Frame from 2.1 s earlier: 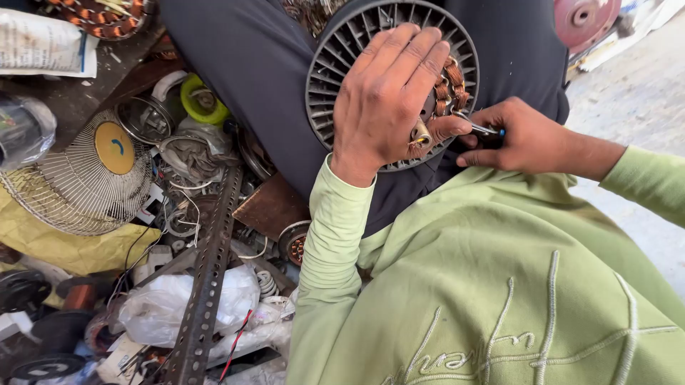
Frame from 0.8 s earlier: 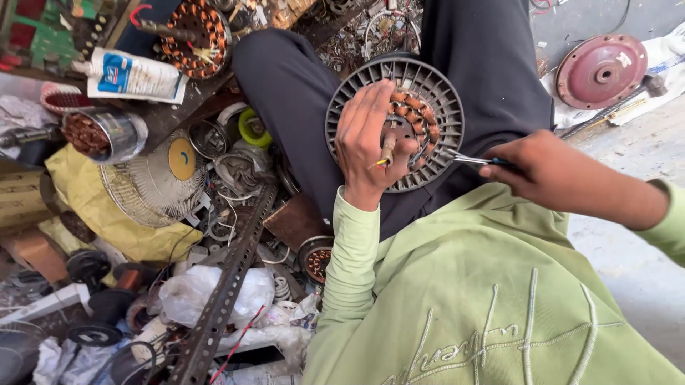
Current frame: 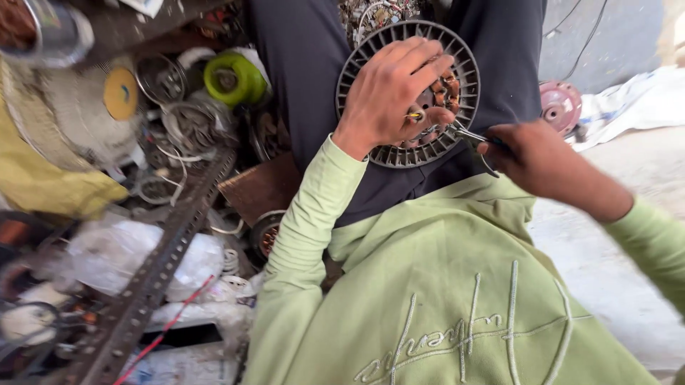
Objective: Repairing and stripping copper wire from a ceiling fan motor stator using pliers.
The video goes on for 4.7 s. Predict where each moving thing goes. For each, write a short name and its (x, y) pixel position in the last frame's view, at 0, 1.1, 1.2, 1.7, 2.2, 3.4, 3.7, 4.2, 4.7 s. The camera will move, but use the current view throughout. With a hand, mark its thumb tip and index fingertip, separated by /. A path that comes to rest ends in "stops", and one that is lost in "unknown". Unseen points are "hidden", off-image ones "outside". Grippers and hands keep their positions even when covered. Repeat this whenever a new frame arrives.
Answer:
copper-wound fan stator with shaft: (417, 99) (434, 82) (433, 88) (440, 86) (435, 90) (435, 92) (437, 97) (438, 100) (435, 108)
blue-handled metal pliers: (482, 140) (504, 117) (505, 116) (504, 117) (528, 114) (508, 124) (505, 125) (500, 124) (479, 137)
left hand: (459, 118)/(445, 57) (499, 97)/(478, 43) (492, 98)/(474, 44) (485, 88)/(472, 48) (482, 88)/(474, 32) (481, 94)/(474, 42) (483, 100)/(478, 46) (485, 106)/(478, 53) (484, 117)/(476, 72)
right hand: (479, 152)/(497, 156) (503, 119)/(503, 113) (502, 113)/(505, 110) (500, 120)/(503, 119) (519, 138)/(508, 109) (505, 162)/(487, 134) (500, 172)/(482, 142) (505, 158)/(486, 140) (480, 163)/(476, 150)

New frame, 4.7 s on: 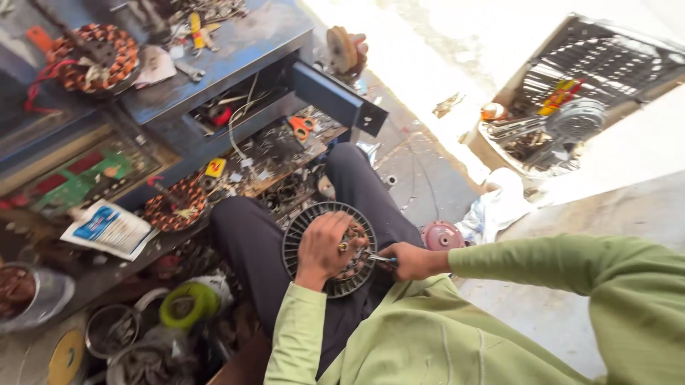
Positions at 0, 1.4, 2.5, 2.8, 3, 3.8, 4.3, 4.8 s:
blue-handled metal pliers: (385, 260) (384, 272) (393, 259) (393, 263) (393, 263) (394, 260) (393, 247) (379, 258)
left hand: (367, 239)/(351, 220) (369, 242)/(350, 221) (363, 246)/(336, 224) (358, 245)/(335, 224) (347, 251)/(335, 223) (344, 254)/(337, 227) (351, 235)/(320, 216) (357, 251)/(331, 212)
right hand: (397, 277)/(390, 270) (382, 292)/(384, 280) (395, 265)/(407, 278) (397, 268)/(409, 278) (397, 268)/(401, 275) (383, 269)/(401, 274) (400, 258)/(393, 244) (387, 260)/(380, 256)

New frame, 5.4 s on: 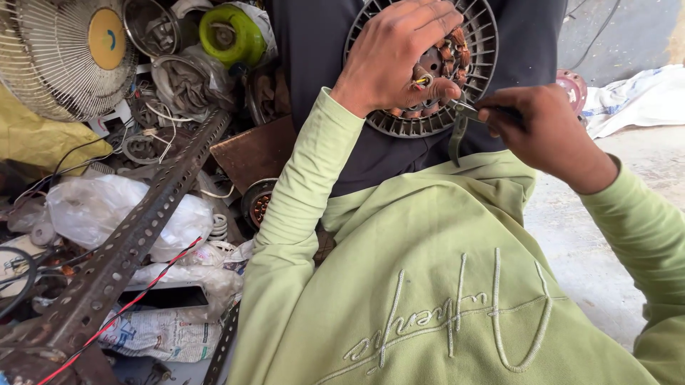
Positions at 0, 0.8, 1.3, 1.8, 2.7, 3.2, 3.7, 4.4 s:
copper-wound fan stator with shaft: (424, 71) (417, 71) (420, 74) (423, 77) (414, 79) (408, 71) (410, 75) (409, 77)
blue-handled metal pliers: (476, 113) (490, 103) (486, 104) (482, 118) (477, 108) (469, 101) (479, 106) (479, 125)
right hand: (483, 116)/(480, 109) (500, 115)/(498, 103) (492, 105)/(491, 107) (487, 124)/(484, 113) (483, 112)/(479, 101) (474, 106)/(469, 94) (467, 117)/(479, 99) (474, 161)/(461, 134)

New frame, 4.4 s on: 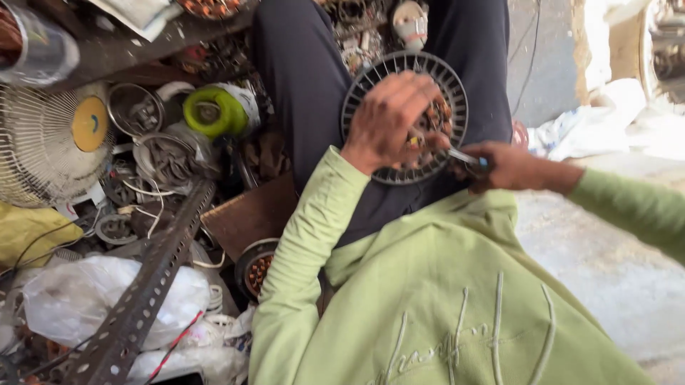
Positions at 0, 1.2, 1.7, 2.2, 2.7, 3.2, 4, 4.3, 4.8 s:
copper-wound fan stator with shaft: (412, 126) (431, 125) (430, 119) (435, 115) (449, 131) (442, 117) (447, 107) (446, 115) (450, 122)
blue-handled metal pliers: (469, 161) (476, 171) (463, 176) (459, 179) (471, 175) (468, 173) (447, 180) (481, 167) (479, 163)
left hand: (453, 141)/(430, 85) (469, 147)/(449, 87) (469, 148)/(443, 90) (471, 146)/(448, 91) (484, 149)/(466, 90) (479, 136)/(451, 85) (480, 131)/(448, 87) (480, 126)/(453, 78) (478, 128)/(453, 80)
right hand: (471, 194)/(454, 172) (470, 204)/(454, 165) (462, 195)/(454, 178) (445, 187)/(452, 177) (463, 203)/(470, 188) (470, 191)/(465, 178) (443, 189)/(443, 174) (478, 177)/(487, 167) (489, 179)/(498, 176)

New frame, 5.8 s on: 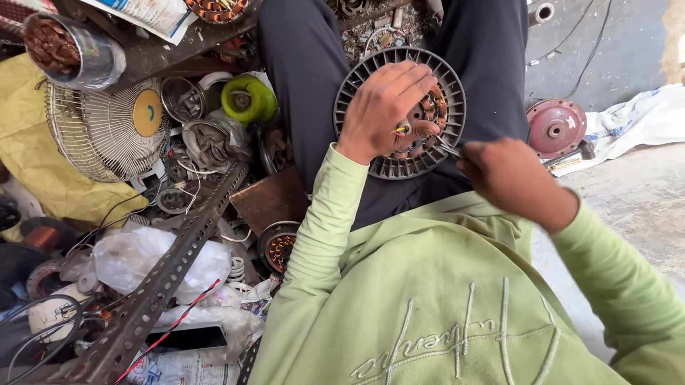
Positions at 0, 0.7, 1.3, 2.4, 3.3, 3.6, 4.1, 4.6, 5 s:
right hand: (461, 167)/(473, 167) (460, 166)/(476, 167) (458, 168)/(465, 169) (451, 169)/(455, 176) (460, 164)/(464, 160) (463, 159)/(457, 148) (454, 162)/(455, 148) (450, 178)/(439, 162) (465, 166)/(455, 146)

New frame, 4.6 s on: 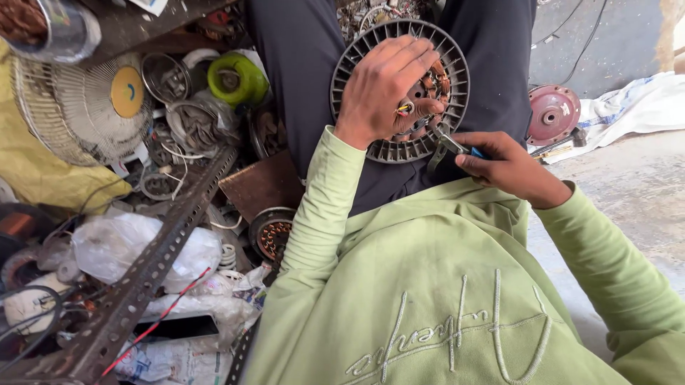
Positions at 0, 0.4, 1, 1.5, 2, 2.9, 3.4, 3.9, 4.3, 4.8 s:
copper-wound fan stator with shaft: (408, 98) (410, 99) (409, 99) (407, 99) (407, 99) (408, 101) (412, 103) (416, 105) (414, 104) (424, 102)
blue-handled metal pliers: (456, 148) (464, 137) (457, 138) (471, 141) (467, 141) (473, 137) (476, 137) (474, 140) (463, 146) (470, 150)
right hand: (456, 162)/(444, 146) (472, 150)/(462, 129) (462, 156)/(450, 138) (480, 163)/(456, 133) (472, 162)/(450, 129) (482, 152)/(459, 128) (475, 161)/(460, 148) (465, 174)/(458, 158) (457, 160)/(467, 154) (474, 164)/(471, 144)

